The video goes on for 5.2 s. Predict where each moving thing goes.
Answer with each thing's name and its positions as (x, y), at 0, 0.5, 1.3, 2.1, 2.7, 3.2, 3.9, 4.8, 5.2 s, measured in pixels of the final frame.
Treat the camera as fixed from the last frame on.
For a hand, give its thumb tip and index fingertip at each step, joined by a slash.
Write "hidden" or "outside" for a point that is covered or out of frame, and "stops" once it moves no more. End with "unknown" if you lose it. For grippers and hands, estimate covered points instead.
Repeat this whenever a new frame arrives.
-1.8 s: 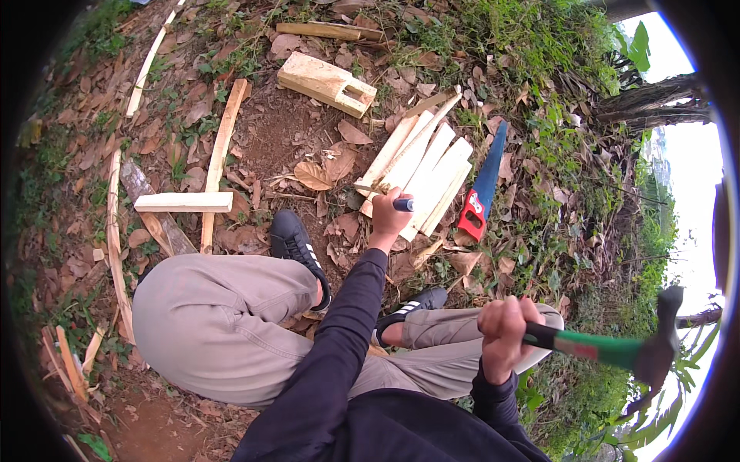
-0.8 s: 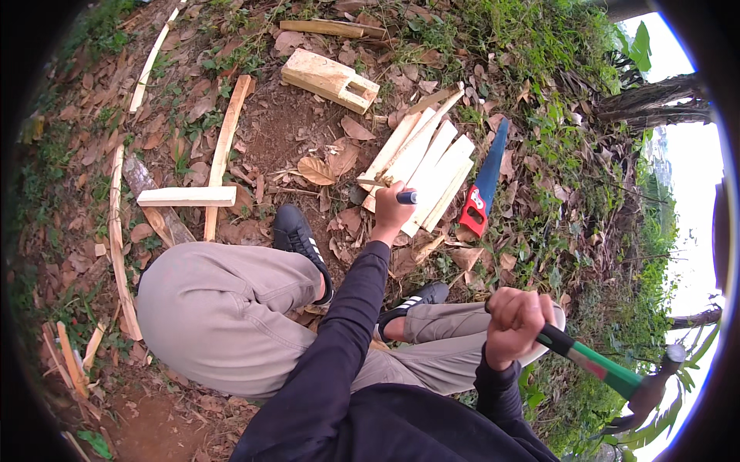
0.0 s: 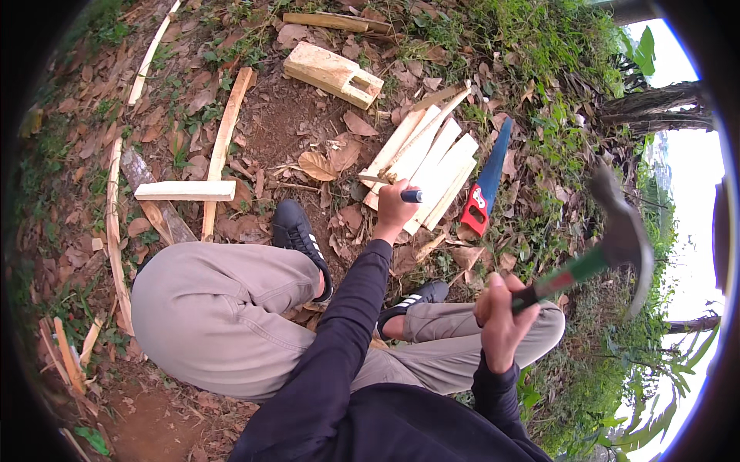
green-handled claw hammer: (572, 273) (622, 334) (536, 260) (459, 256) (461, 158) (469, 160) stops
blue-handled chisel: (404, 194) (403, 195) (402, 192) (409, 199) (400, 206) (377, 196) (382, 209) (398, 257) (432, 256)
left hand: (416, 186)/(410, 194) (416, 188)/(410, 197) (418, 185)/(411, 194) (420, 187)/(411, 196) (424, 194)/(419, 203) (403, 168)/(412, 199) (412, 192)/(405, 222) (443, 267)/(432, 276) (450, 261)/(443, 276)
right hand: (490, 280)/(488, 309) (531, 282)/(527, 313) (485, 286)/(484, 309) (441, 283)/(447, 297) (456, 176)/(458, 190) (428, 167)/(445, 170) (380, 181)/(408, 166) (411, 183)/(418, 196) (428, 249)/(432, 262)

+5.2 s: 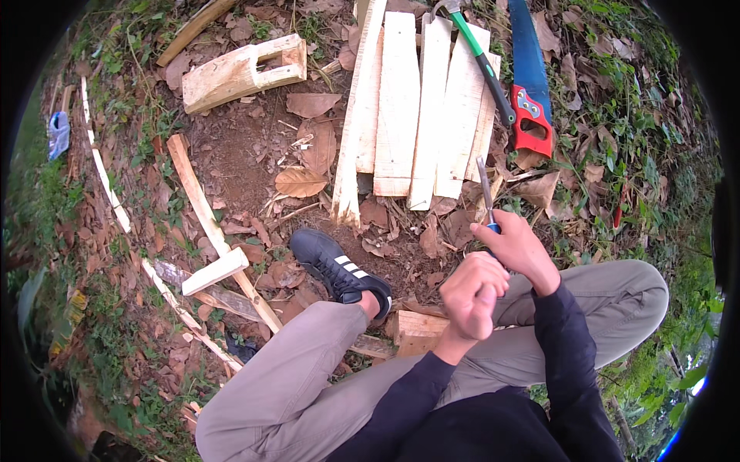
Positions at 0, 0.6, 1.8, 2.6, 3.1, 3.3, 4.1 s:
blue-handled chisel: (490, 211) (477, 226) (492, 184) stops
wooden slat assembly with frame: (410, 110) (403, 113) (437, 153) (616, 189) (468, 93) (473, 115) (247, 37)
left hand: (493, 281)/(493, 290) (356, 226)/(354, 219) (583, 63)/(521, 171) unknown
right hand: (474, 227)/(487, 235) (489, 242)/(494, 232) (482, 84)/(483, 90) (675, 297)/(662, 221) (634, 182)/(592, 111) (641, 183)/(590, 117) unknown

